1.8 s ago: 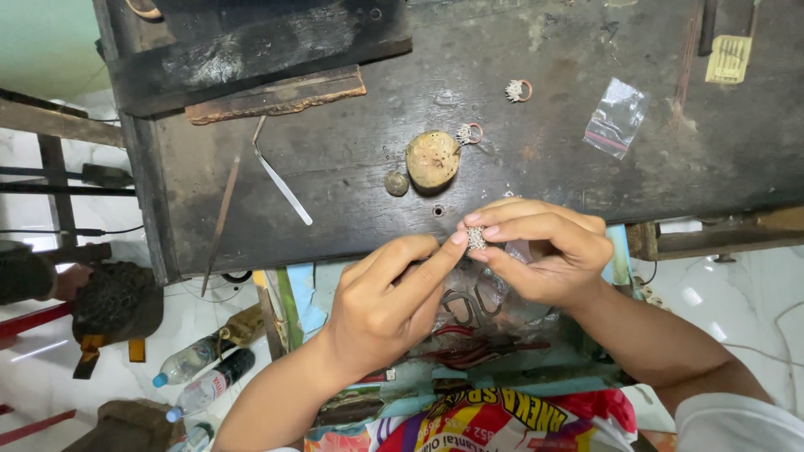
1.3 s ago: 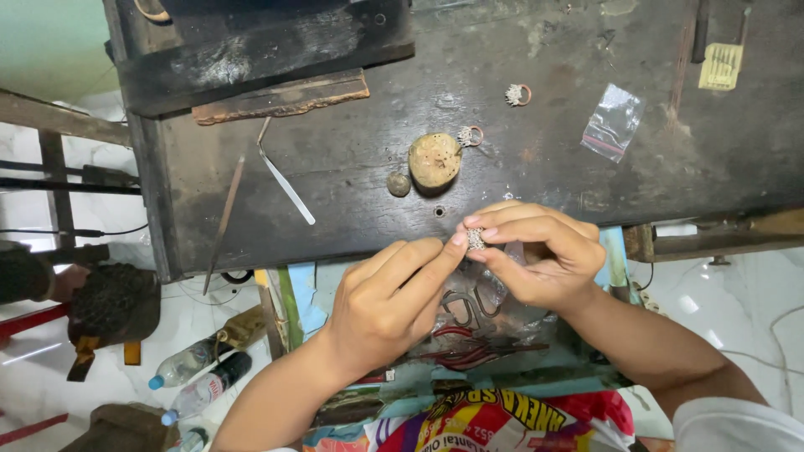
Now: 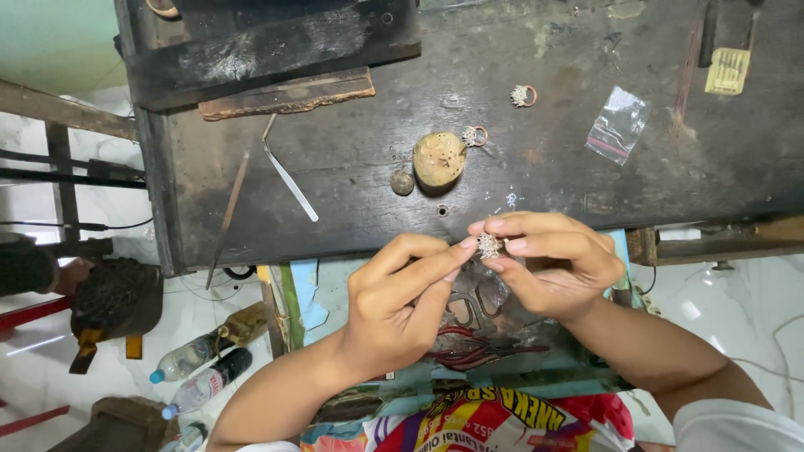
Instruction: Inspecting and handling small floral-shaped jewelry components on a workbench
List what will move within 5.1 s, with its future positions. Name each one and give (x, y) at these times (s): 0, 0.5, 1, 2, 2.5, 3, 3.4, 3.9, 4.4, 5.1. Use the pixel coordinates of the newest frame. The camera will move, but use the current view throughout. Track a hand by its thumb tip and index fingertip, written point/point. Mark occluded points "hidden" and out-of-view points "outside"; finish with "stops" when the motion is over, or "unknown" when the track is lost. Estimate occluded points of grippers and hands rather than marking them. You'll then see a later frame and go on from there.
floral cluster ring: (489, 245) (488, 240) (483, 234) (480, 228) (484, 245) (490, 243) (490, 243) (481, 247) (478, 248) (471, 257)
left hand: (450, 273)/(469, 246) (448, 271)/(471, 244) (449, 251)/(473, 242) (449, 245)/(471, 234) (448, 259)/(468, 247) (450, 261)/(472, 246) (452, 258)/(471, 245) (442, 264)/(466, 251) (437, 267)/(461, 249) (432, 255)/(449, 260)
right hand: (487, 256)/(520, 247) (487, 254)/(510, 255) (481, 246)/(494, 247) (479, 240)/(496, 236) (484, 257)/(492, 237) (492, 261)/(509, 242) (486, 261)/(507, 241) (478, 272)/(497, 247) (480, 253)/(493, 240) (471, 259)/(479, 251)

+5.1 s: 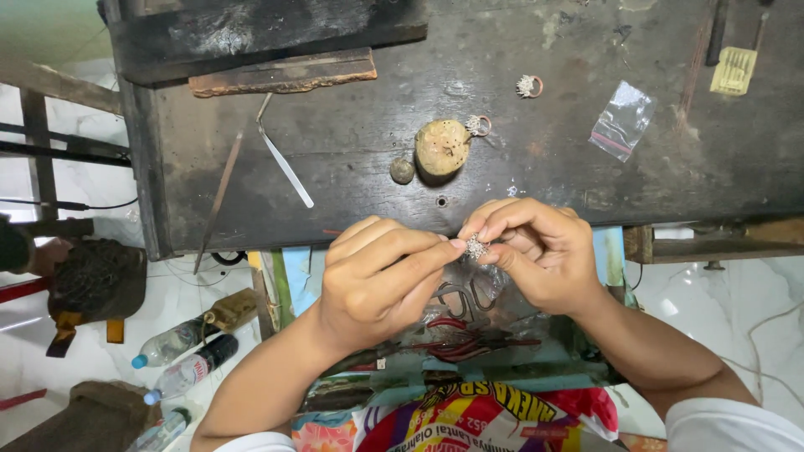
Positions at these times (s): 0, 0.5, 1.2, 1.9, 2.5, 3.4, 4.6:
floral cluster ring: (476, 249) (471, 251) (520, 188) (566, 137) (564, 129) (559, 134) (556, 148)
left hand: (440, 244)/(457, 250) (434, 245)/(449, 259) (398, 212)/(407, 211) (386, 190)/(410, 174) (469, 207)/(483, 191) (471, 203)/(481, 191) (464, 213)/(477, 186)
right hand: (476, 251)/(485, 242) (472, 251)/(479, 244) (527, 194)/(543, 182) (567, 141)/(590, 130) (564, 133)/(586, 121) (560, 139)/(581, 127) (558, 167)/(580, 141)

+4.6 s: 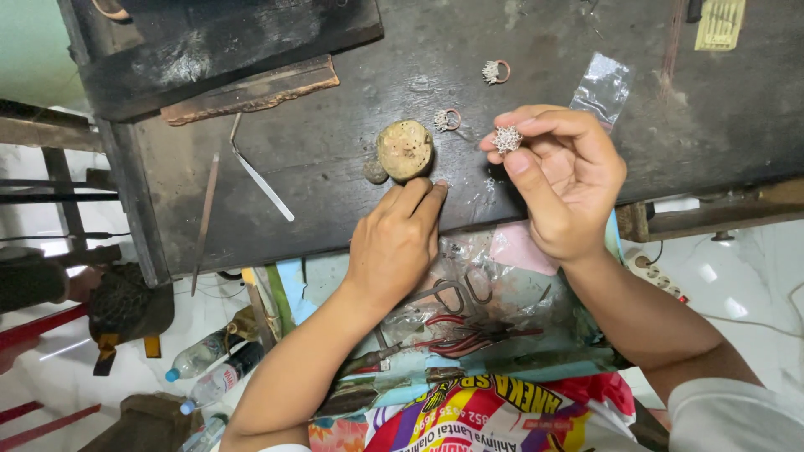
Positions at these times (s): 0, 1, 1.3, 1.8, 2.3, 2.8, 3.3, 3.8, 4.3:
floral cluster ring: (506, 139) (453, 217) (450, 226) (454, 228) (452, 229) (451, 227) (449, 229) stops
left hand: (432, 212)/(441, 183) (395, 242)/(414, 231) (395, 259)/(414, 234) (395, 262)/(415, 237) stops
right hand: (512, 159)/(530, 129) (455, 228)/(467, 204) (456, 243)/(466, 217) (462, 243)/(467, 214) (459, 242)/(464, 214) (460, 238)/(461, 215) (457, 240)/(458, 216) (457, 239)/(461, 226) (454, 242)/(464, 228)

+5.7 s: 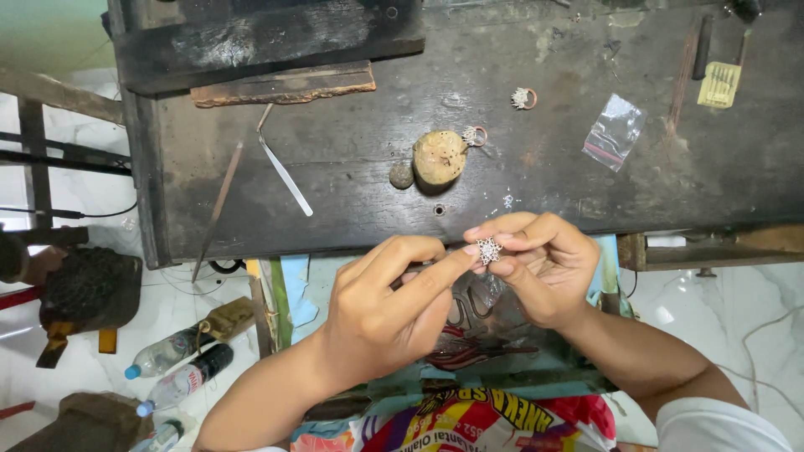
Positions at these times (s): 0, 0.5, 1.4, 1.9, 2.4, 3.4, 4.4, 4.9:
left hand: (443, 280)/(468, 254) (447, 270)/(470, 252) (454, 271)/(472, 256) (447, 267)/(472, 249) (448, 267)/(464, 258) (447, 259)/(459, 271) stops
right hand: (496, 268)/(511, 253) (493, 274)/(506, 252) (500, 262)/(513, 251) (495, 265)/(509, 226) (487, 265)/(495, 241) (477, 266)/(481, 248) (476, 268)/(480, 252) (473, 269)/(477, 253)

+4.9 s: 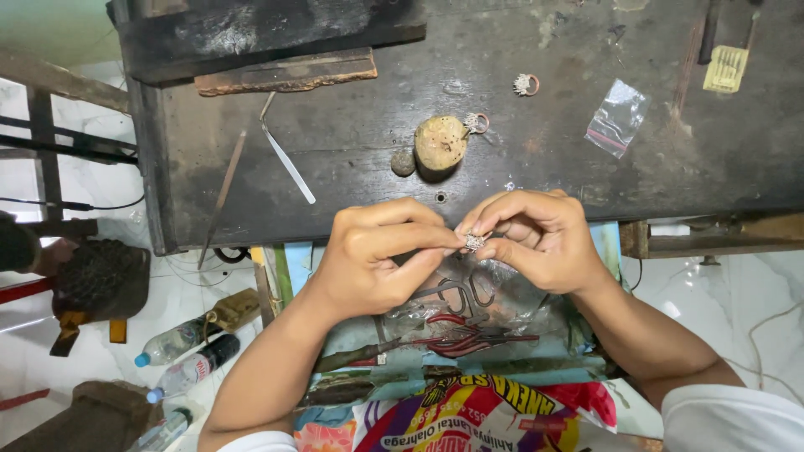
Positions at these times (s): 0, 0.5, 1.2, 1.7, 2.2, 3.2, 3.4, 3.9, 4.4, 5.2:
floral cluster ring: (474, 241) (484, 232) (485, 234) (499, 208) (531, 120) (516, 121) stops
floral cluster ring: (525, 84) (525, 84) (525, 84) (525, 84) (525, 84) (525, 84) (534, 77) (563, 93) (563, 88) (554, 89)
thin dark pick tool: hidden hidden hidden (470, 217) (446, 188) (390, 172) hidden hidden hidden hidden
left hand: (446, 244)/(455, 252) (464, 237)/(472, 229) (470, 235)/(477, 219) (458, 224)/(465, 209) (440, 193)/(445, 179) (381, 183)/(390, 173) (368, 191)/(380, 181) (385, 183)/(407, 165) (456, 221)/(472, 192) (479, 212)/(490, 194)
right hand: (473, 251)/(477, 235) (489, 242)/(495, 221) (483, 251)/(504, 214) (495, 221)/(524, 190) (522, 134)/(552, 102) (531, 97)/(528, 60) (527, 90)/(534, 64) (561, 101)/(578, 72) (563, 104)/(589, 71) (555, 107)/(579, 71)

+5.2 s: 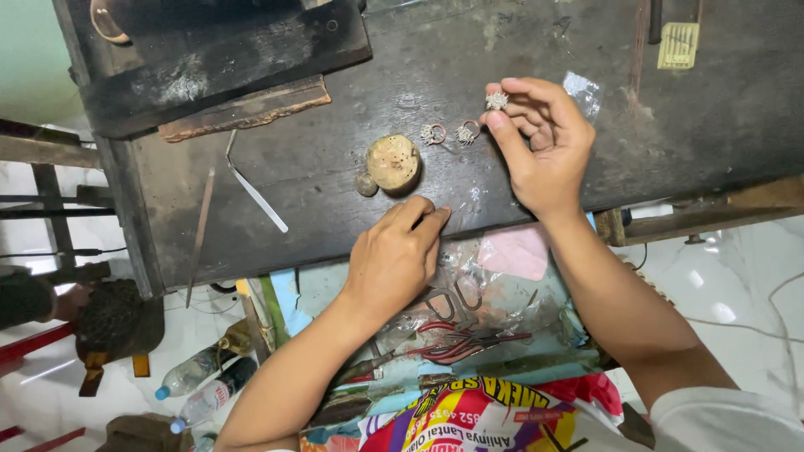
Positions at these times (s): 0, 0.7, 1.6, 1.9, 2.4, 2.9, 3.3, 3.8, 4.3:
floral cluster ring: (498, 100) (506, 96) (546, 224) (545, 225) (541, 225) (543, 215) (501, 111) (474, 136) (473, 137)
thin dark pick tool: hidden hidden (497, 212) (492, 207) (484, 197) (435, 221) hidden hidden hidden
left hand: (435, 231)/(444, 212) (426, 231)/(439, 202) (502, 236)/(500, 235) (482, 223)/(481, 233) (492, 219)/(489, 226) (419, 234)/(430, 204) (421, 229)/(440, 217) (420, 219)/(433, 207) (422, 212)/(434, 202)
right hand: (494, 120)/(510, 85) (503, 118)/(517, 82) (541, 231)/(552, 213) (539, 231)/(551, 215) (534, 232)/(546, 215) (535, 225)/(545, 201) (492, 122)/(500, 94) (473, 151)/(478, 127) (471, 151)/(477, 129)

